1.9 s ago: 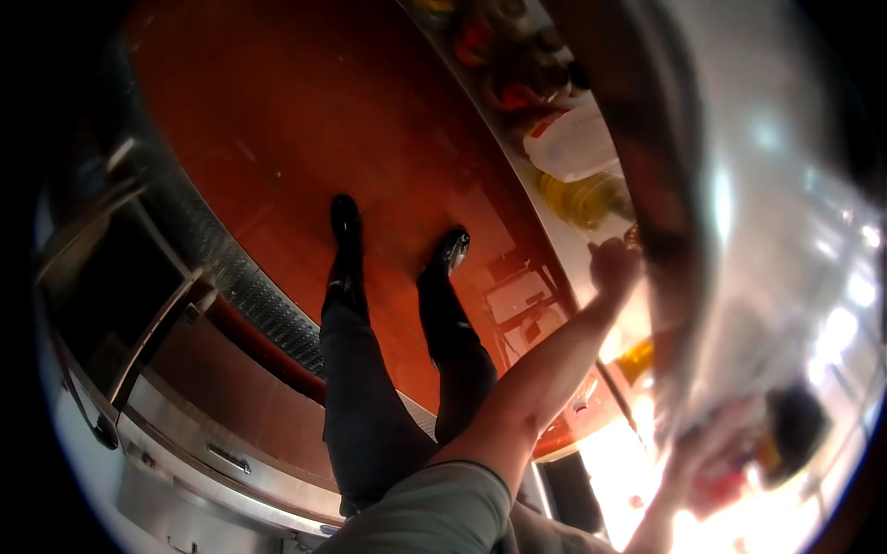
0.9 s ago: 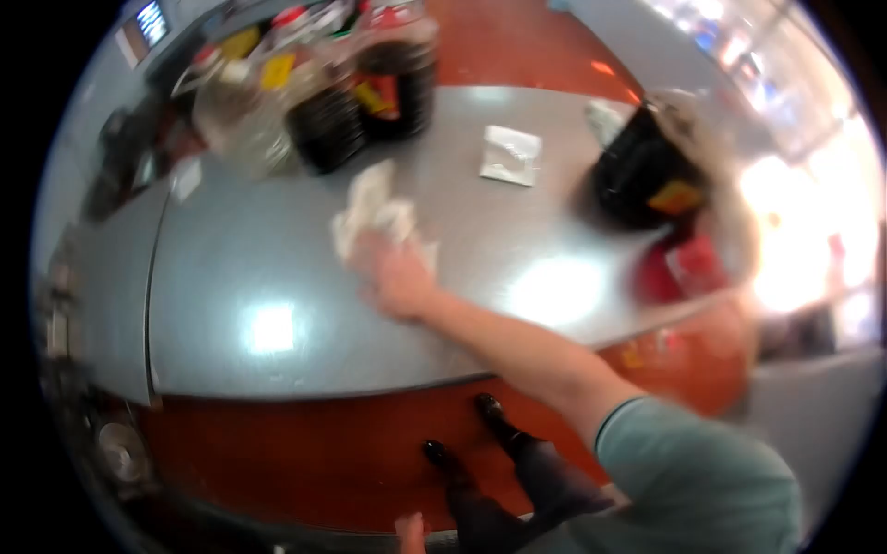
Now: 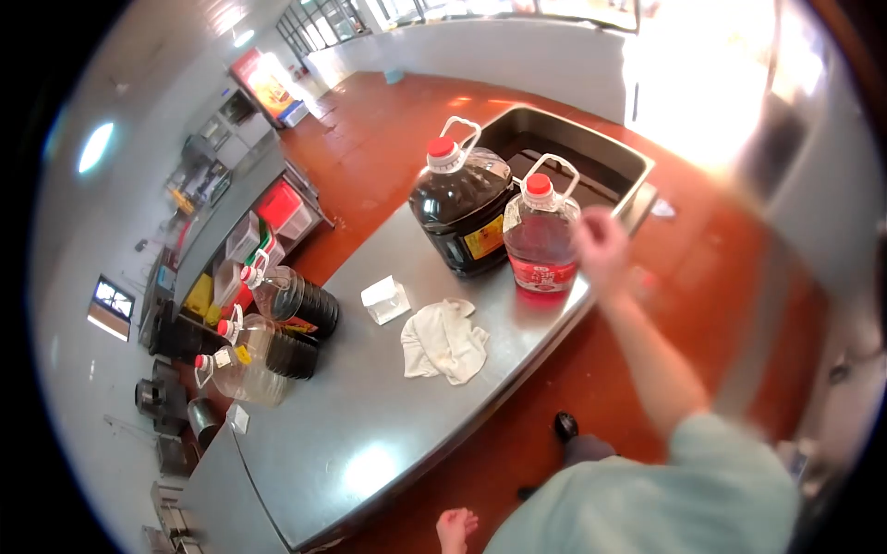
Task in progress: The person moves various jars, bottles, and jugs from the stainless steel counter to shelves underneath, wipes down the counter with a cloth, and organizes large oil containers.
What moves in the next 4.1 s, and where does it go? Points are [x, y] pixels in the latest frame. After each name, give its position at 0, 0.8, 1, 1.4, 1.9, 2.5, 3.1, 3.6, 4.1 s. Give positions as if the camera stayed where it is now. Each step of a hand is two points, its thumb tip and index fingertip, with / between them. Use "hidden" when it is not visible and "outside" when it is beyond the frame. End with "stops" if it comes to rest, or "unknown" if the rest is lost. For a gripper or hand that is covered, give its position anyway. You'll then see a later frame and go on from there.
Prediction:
jug of red liquid: [542, 242] [601, 266] [681, 309] [744, 322] [762, 309] [709, 195] [661, 130] [573, 106] [464, 131]
left hand: [465, 511]/[463, 510] [495, 360]/[490, 358] [532, 346]/[527, 344] [646, 299]/[638, 294] [695, 195]/[688, 194] [615, 143]/[613, 147] [581, 141]/[582, 146] [488, 88]/[485, 92] [443, 122]/[443, 127]
right hand: [573, 224]/[577, 218] [629, 191]/[637, 202] [713, 213]/[719, 223] [770, 273]/[772, 279] [786, 274]/[787, 277] [740, 200]/[740, 204] [658, 106]/[658, 108] [562, 81]/[563, 85] [452, 105]/[453, 108]

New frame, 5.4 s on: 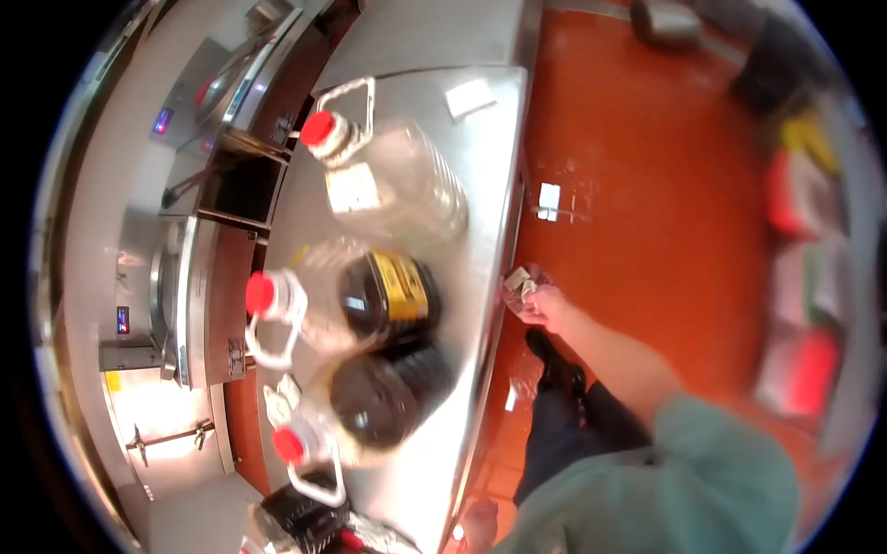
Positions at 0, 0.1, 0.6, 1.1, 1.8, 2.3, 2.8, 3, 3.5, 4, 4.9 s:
jug of red liquid: [525, 288] [517, 258] [531, 173] [510, 216] [460, 204] hidden hidden hidden hidden hidden [499, 191]
clear jug with red cap: [392, 184] [392, 184] [392, 184] [392, 184] [392, 184] [392, 184] [405, 198] [405, 196] [563, 163] [665, 206] [522, 208]
partly filled soy sauce jug with yellow label: [360, 295] [360, 295] [360, 295] [360, 295] [360, 295] [360, 295] [360, 295] [360, 295] [373, 309] [385, 300] [579, 276]
left hand: [491, 506]/[488, 502] [496, 493]/[493, 490] [532, 440]/[527, 436] [495, 243]/[467, 261] [436, 203]/[429, 214] [604, 285]/[589, 283] [358, 340]/[312, 362] [273, 346]/[257, 382] [266, 349]/[272, 369] [260, 307]/[254, 306] [564, 293]/[557, 290]
right hand: [523, 294]/[522, 291] [502, 273]/[503, 271] [484, 223]/[483, 220] [585, 278]/[584, 282] [575, 279]/[574, 280] [581, 193]/[580, 190] [356, 120]/[368, 128] [363, 110]/[385, 124] [575, 59]/[608, 77] [685, 178]/[699, 191] [515, 202]/[520, 210]

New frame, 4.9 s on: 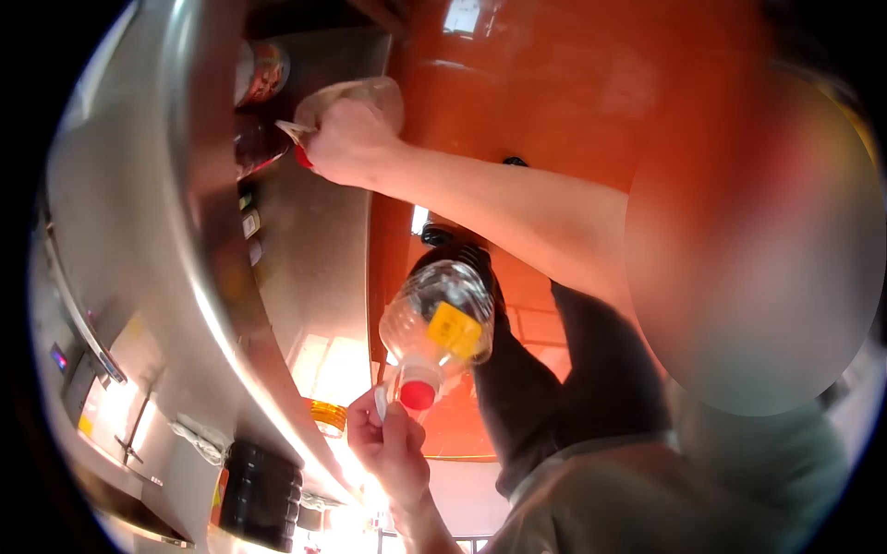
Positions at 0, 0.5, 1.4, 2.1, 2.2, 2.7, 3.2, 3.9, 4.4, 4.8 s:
clear jug with red cap: [349, 114] [313, 124] [314, 133] stops
partly filled soy sauce jug with yellow label: [439, 319] [312, 234] [275, 212] hidden hidden hidden hidden [246, 249] stops
dark sauce jug with red and yellow label: [258, 499] [258, 499] [258, 499] [258, 499] [258, 499] outside outside [410, 293] [308, 200] hidden
left hand: [395, 405]/[384, 391] [268, 290]/[266, 288] [257, 227]/[263, 230] [397, 311]/[377, 309] [431, 386]/[413, 384] outside outside [382, 348]/[378, 353] [281, 228]/[275, 231] [430, 346]/[416, 344]
right hand: [305, 140]/[326, 145] [254, 132]/[268, 131] [472, 250]/[475, 250] [462, 279]/[463, 275] [448, 297]/[449, 294] [452, 356]/[453, 350] [495, 371]/[500, 368] [655, 280]/[653, 279] [663, 294]/[663, 293] [643, 263]/[648, 263]

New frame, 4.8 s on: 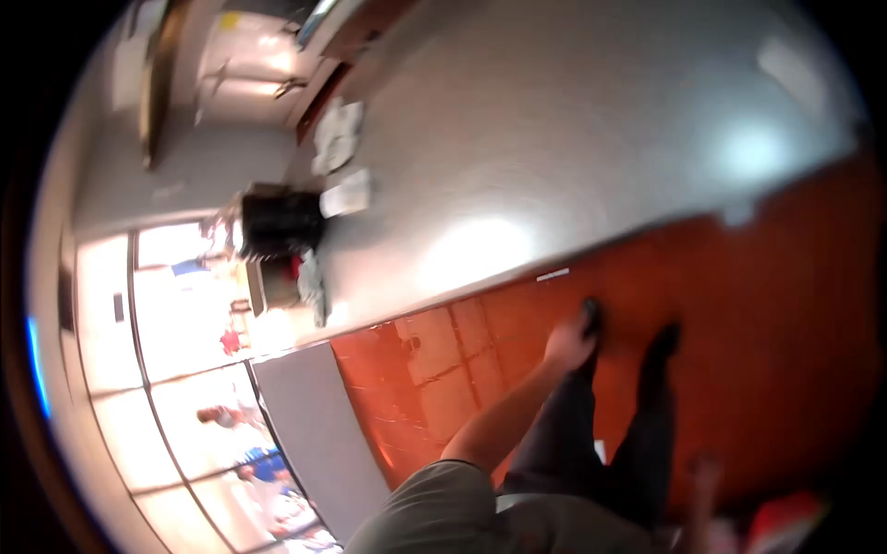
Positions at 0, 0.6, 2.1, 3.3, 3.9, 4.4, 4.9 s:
large jug of dark oil: [274, 224] [274, 224] [439, 419] [567, 219] [563, 201] [566, 191] [578, 201]
left hand: [585, 338]/[577, 326] [256, 359]/[245, 356] [294, 532]/[292, 527] [559, 232]/[540, 200] [586, 239]/[545, 213] [587, 212]/[541, 194] [477, 374]/[469, 369]
right hand: [701, 451]/[702, 455] [666, 360]/[666, 361] [479, 507]/[496, 478] [547, 520]/[545, 519] [543, 508]/[541, 508] [531, 508]/[529, 506] [569, 518]/[568, 517]

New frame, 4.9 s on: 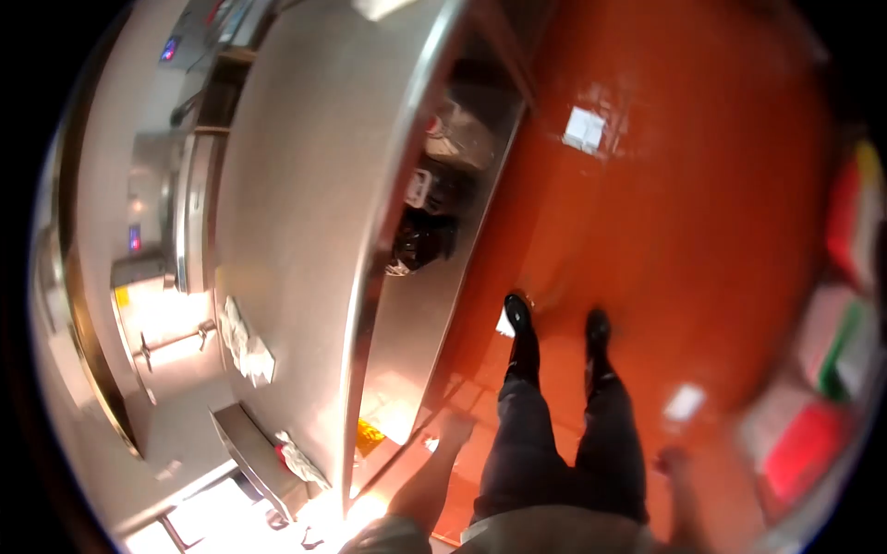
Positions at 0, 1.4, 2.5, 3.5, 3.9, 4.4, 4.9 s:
white wiping cloth: [238, 337] [238, 337] [234, 384] [278, 436] [229, 386] [307, 447] [329, 323]
crumpled off-white rag: [301, 461] [301, 461] [296, 470] [299, 490] stops
round red lid: [281, 453] [281, 453] [281, 453] [294, 468] stops
left hand: [472, 422]/[464, 424] [456, 552]/[461, 550] [287, 462]/[282, 461] [294, 478]/[285, 476] [296, 476]/[288, 474] [299, 480]/[293, 478] [292, 478]/[284, 479]
right hand: [666, 450]/[665, 449] [213, 394]/[203, 373] [236, 397]/[230, 392] [281, 458]/[280, 460] [230, 398]/[228, 392] [305, 469]/[303, 466] [311, 363]/[303, 350]

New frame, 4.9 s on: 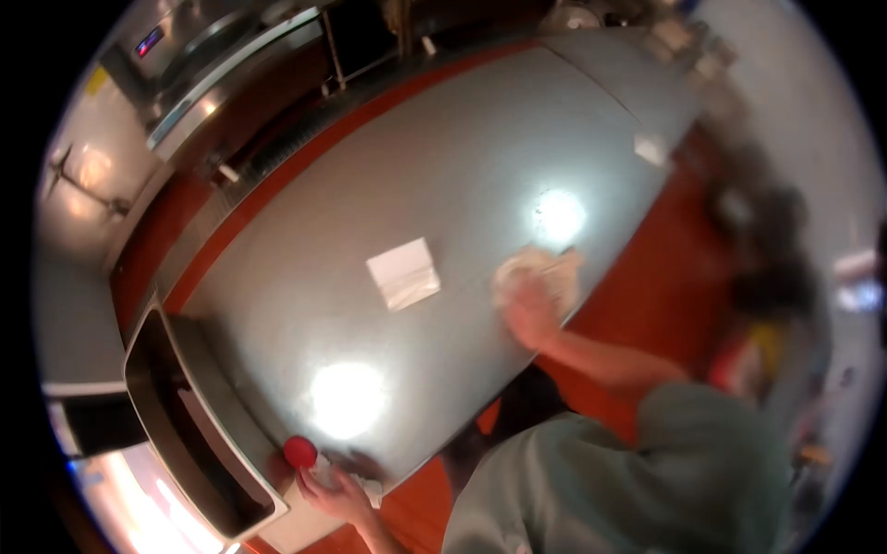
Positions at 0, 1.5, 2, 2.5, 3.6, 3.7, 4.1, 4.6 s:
white wiping cloth: [538, 283] [636, 155] [596, 95] [565, 58] [579, 176] [586, 208] [651, 168] [602, 127]
left hand: [332, 469]/[303, 470] [519, 398]/[496, 404] unknown
right hand: [510, 308]/[504, 292] [638, 160]/[637, 146] unknown

